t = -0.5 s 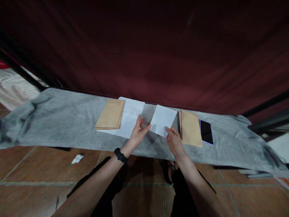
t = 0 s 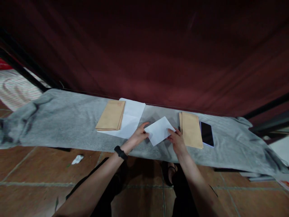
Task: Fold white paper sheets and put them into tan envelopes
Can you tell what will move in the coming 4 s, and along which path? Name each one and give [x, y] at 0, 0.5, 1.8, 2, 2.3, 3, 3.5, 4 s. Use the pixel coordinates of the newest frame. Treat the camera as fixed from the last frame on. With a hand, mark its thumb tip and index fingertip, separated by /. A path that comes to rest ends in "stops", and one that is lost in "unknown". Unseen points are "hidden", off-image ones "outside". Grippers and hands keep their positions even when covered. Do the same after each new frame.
folded white paper sheet: [159, 131] [158, 134] [153, 141] stops
tan envelope: [111, 115] [110, 113] [146, 120] [146, 119] [146, 121] [151, 128] [149, 134] [151, 135]
left hand: [151, 134]/[150, 123] [123, 120]/[115, 112] [147, 130]/[145, 126] [148, 132]/[146, 127] [150, 133]/[148, 128] [157, 147]/[162, 133] [152, 148]/[155, 125] [153, 146]/[157, 127]
right hand: [168, 130]/[169, 128] [168, 135]/[166, 134] [157, 132]/[156, 129] [158, 132]/[157, 129] [160, 131]/[158, 128] [164, 132]/[162, 129] [163, 137]/[161, 133] [164, 136]/[163, 133]

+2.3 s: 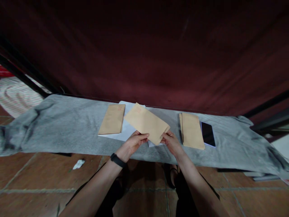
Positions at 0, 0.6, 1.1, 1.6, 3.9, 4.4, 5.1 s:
folded white paper sheet: [154, 144] [154, 144] [154, 144] [154, 144] [154, 144] [154, 144] [161, 136]
tan envelope: [147, 124] [152, 130] [150, 137] [152, 137] [159, 149] [147, 137] [135, 133]
left hand: [151, 136]/[149, 131] [158, 149]/[163, 135] [153, 151]/[156, 127] [154, 148]/[158, 129] [154, 156]/[166, 141] [144, 144]/[151, 127] [134, 144]/[138, 124]
right hand: [161, 133]/[159, 130] [165, 134]/[163, 131] [164, 139]/[162, 134] [165, 138]/[164, 135] [156, 143]/[155, 138] [174, 134]/[170, 133] [167, 139]/[169, 137]

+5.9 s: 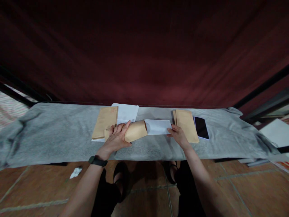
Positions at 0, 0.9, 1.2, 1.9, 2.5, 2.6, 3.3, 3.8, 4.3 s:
tan envelope: [127, 132] [139, 132] [140, 133] [141, 134] [141, 133] [141, 134] [145, 121] [146, 124] [151, 129]
left hand: [130, 143]/[129, 122] [140, 144]/[141, 123] [142, 145]/[144, 124] [142, 145]/[145, 125] [142, 144]/[145, 124] [142, 144]/[145, 124] [145, 131]/[142, 128] [150, 134]/[149, 132] [147, 137]/[144, 127]
right hand: [166, 129]/[167, 130] [159, 131]/[159, 136] [156, 134]/[154, 137] [156, 136]/[156, 138] [157, 135]/[159, 129] [157, 135]/[158, 131] [159, 133]/[158, 132] [163, 133]/[162, 131] [162, 138]/[160, 134]

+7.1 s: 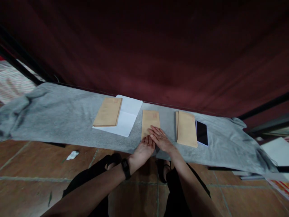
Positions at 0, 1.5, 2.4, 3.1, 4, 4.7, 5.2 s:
right hand: [151, 136]/[148, 131] [154, 136]/[152, 130] [149, 133]/[149, 125] [153, 122]/[154, 116] [151, 135]/[147, 131] [144, 133]/[139, 135] [152, 136]/[144, 136]

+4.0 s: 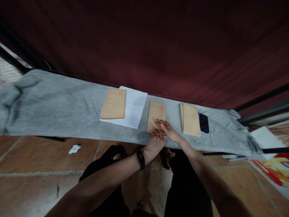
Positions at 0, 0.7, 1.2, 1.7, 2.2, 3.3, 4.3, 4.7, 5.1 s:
left hand: [160, 137]/[161, 133] [160, 139]/[161, 134] [158, 138]/[162, 134] [156, 128]/[157, 121] [159, 125]/[160, 119] [160, 123]/[160, 117] [154, 131]/[155, 122] [154, 129]/[153, 121] [150, 129]/[151, 121]
right hand: [160, 125]/[154, 122] [156, 124]/[147, 126] [163, 126]/[153, 127] [160, 130]/[159, 122] [160, 131]/[159, 122] [162, 136]/[160, 125] [157, 136]/[155, 127] [158, 143]/[159, 130] [163, 142]/[164, 131]

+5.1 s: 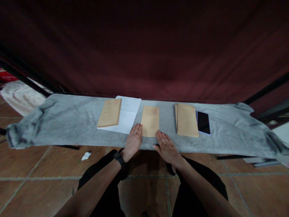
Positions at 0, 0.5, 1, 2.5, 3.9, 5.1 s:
left hand: [140, 134]/[143, 126] [152, 146]/[155, 136] [152, 147]/[153, 135] [143, 134]/[142, 125] [151, 131]/[147, 122] [155, 121]/[156, 116]
right hand: [154, 146]/[156, 134] [156, 140]/[154, 132] [152, 147]/[151, 134] [147, 147]/[148, 134] [161, 127]/[161, 125] [147, 141]/[149, 131]

